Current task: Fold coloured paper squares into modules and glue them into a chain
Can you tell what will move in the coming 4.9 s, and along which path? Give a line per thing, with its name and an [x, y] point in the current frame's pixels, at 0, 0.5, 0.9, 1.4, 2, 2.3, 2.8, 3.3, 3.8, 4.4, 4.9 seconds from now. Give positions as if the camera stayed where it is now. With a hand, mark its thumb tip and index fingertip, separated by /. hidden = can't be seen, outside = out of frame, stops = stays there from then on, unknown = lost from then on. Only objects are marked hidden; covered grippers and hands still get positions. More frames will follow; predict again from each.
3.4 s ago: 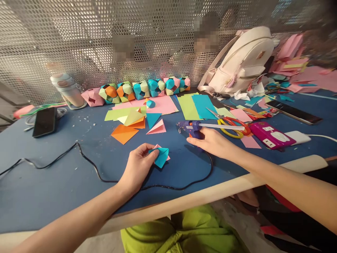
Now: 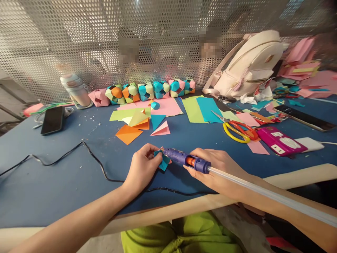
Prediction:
purple hot glue gun: [187, 160] [191, 156] [196, 129] stops
teal and pink paper module: [164, 161] [163, 158] [162, 157] [166, 160] [166, 160] [167, 159] [165, 160] [166, 162] [168, 168] [167, 163] [165, 157]
left hand: [162, 153]/[161, 155] [162, 151]/[160, 153] [163, 148]/[159, 152] [166, 151]/[162, 154] [163, 152]/[160, 156] [162, 154]/[160, 157] [163, 153]/[160, 158] [165, 154]/[161, 159] [166, 159]/[163, 162] [161, 160]/[160, 162] [160, 157]/[156, 162]
right hand: [189, 164]/[192, 164] [191, 161]/[196, 165] [192, 134]/[193, 139] [197, 160]/[199, 165] [166, 154]/[169, 156] [166, 155]/[167, 155] [171, 154]/[165, 159] [174, 156]/[164, 163] [168, 158]/[169, 164] [169, 155]/[169, 161] [169, 155]/[169, 157]

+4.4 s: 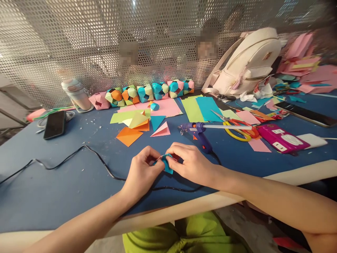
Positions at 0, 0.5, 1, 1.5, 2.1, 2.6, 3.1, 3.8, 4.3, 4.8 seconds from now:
purple hot glue gun: [197, 131] [197, 131] [197, 131] [197, 131] [195, 129] [186, 156] [183, 157] [184, 159] [185, 159] [198, 133]
teal and pink paper module: [167, 164] [165, 157] [166, 165] [163, 161] [163, 158] [160, 158] [161, 160] [161, 160] [161, 159] [160, 156]
left hand: [161, 161]/[160, 163] [160, 158]/[157, 163] [167, 160]/[161, 157] [163, 152]/[163, 155] [163, 151]/[161, 154] [160, 151]/[159, 154] [160, 152]/[160, 155] [160, 153]/[160, 156] [159, 153]/[160, 156] [158, 148]/[157, 152]
right hand: [169, 156]/[170, 162] [169, 156]/[169, 158] [170, 155]/[170, 162] [178, 159]/[175, 154] [192, 138]/[193, 140] [187, 162]/[194, 166] [188, 162]/[190, 163] [187, 164]/[190, 165] [188, 163]/[191, 163] [193, 141]/[196, 149]

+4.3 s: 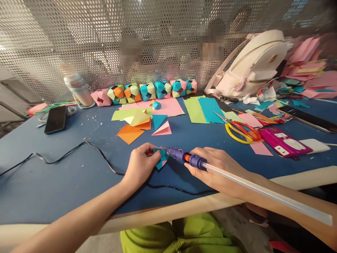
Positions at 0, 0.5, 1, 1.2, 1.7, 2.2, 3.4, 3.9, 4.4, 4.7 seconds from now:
purple hot glue gun: [186, 158] [201, 133] [200, 129] stops
teal and pink paper module: [162, 158] [160, 155] [161, 157] [165, 161] [167, 164] [168, 165] [167, 171] [165, 167] [167, 161] [167, 157]
left hand: [160, 152]/[161, 154] [159, 147]/[158, 150] [162, 148]/[158, 154] [166, 152]/[162, 157] [167, 153]/[165, 158] [165, 155]/[162, 158] [165, 158]/[163, 162] [160, 159]/[160, 161] [162, 155]/[161, 162] [161, 153]/[160, 159]
right hand: [189, 163]/[192, 163] [195, 141]/[198, 149] [207, 144]/[215, 147] [190, 159]/[193, 162] [170, 155]/[173, 160] [169, 157]/[168, 156] [169, 158]/[173, 164] [171, 160]/[169, 161] [171, 157]/[170, 159] [173, 151]/[178, 160]

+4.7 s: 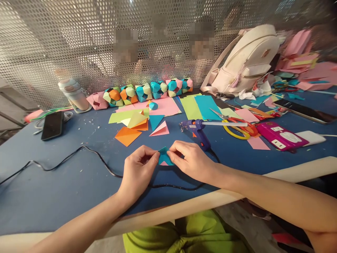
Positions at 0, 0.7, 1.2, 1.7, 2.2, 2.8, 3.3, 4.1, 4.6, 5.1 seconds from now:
teal and pink paper module: [165, 157] [162, 160] [161, 155] [162, 156] [162, 152] [163, 154] [162, 154] [162, 154] [161, 155] [149, 136]
left hand: [159, 154]/[158, 160] [161, 158]/[164, 158] [161, 152]/[159, 155] [168, 158]/[163, 155] [165, 155]/[162, 150] [158, 156]/[159, 150] [153, 157]/[156, 157] [159, 156]/[156, 156] [163, 157]/[159, 152] [150, 138]/[150, 134]
right hand: [170, 151]/[176, 160] [166, 157]/[169, 160] [167, 151]/[171, 158] [170, 152]/[174, 161] [169, 151]/[171, 157] [169, 157]/[173, 159] [167, 158]/[168, 155] [164, 160]/[169, 154] [169, 153]/[171, 152] [187, 186]/[192, 182]

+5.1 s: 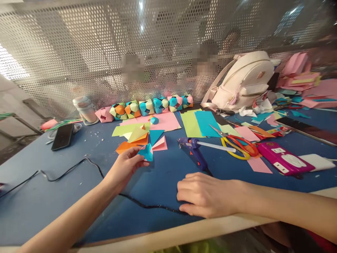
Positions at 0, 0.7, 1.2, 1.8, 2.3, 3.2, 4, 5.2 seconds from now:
teal and pink paper module: [146, 153] [173, 122] [173, 122] [173, 122] [173, 122] [173, 122] [172, 116] [211, 135]
orange, green and pink paper module: [143, 127] [143, 127] [143, 127] [143, 127] [149, 121] [163, 108] [164, 113] [209, 138]
folded light green paper: [136, 134] hidden hidden [137, 137] [133, 140] stops
left hand: [147, 155]/[147, 151] [155, 118]/[153, 114] [156, 138]/[151, 126] [148, 137]/[147, 139] [148, 121]/[148, 124] [162, 110]/[161, 112] [169, 116]/[166, 113] [203, 157]/[194, 164]
right hand: [181, 209]/[187, 204] [181, 206]/[188, 204] [181, 200]/[186, 205] [181, 200]/[186, 205] [179, 201]/[186, 203] [178, 121]/[171, 117] [175, 115]/[175, 117] [211, 134]/[209, 137]

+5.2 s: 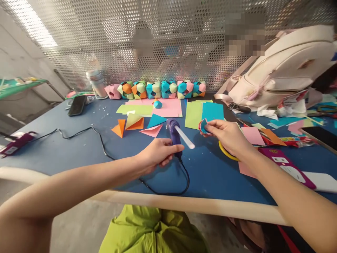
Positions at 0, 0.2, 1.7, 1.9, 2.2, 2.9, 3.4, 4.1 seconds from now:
purple hot glue gun: [174, 134] [143, 125] [99, 108] stops
teal and pink paper module: [204, 126] [203, 129] [190, 139] [190, 140] [187, 143] [201, 133] [208, 127] [206, 123]
orange, green and pink paper module: [201, 129] [200, 131] [187, 136] [189, 134] [188, 135] [192, 128] [193, 126] [191, 123]
left hand: [185, 145]/[175, 150] [152, 136]/[144, 140] [116, 146]/[121, 137] [100, 151]/[109, 140] [128, 143]/[131, 138] [193, 126]/[192, 127] [190, 124]/[187, 124] [187, 128]/[190, 120]
right hand: [202, 126]/[203, 129] [202, 126]/[202, 131] [191, 136]/[190, 140] [192, 137]/[191, 140] [191, 139]/[191, 143] [206, 127]/[204, 129] [210, 121]/[213, 124] [208, 124]/[206, 123]

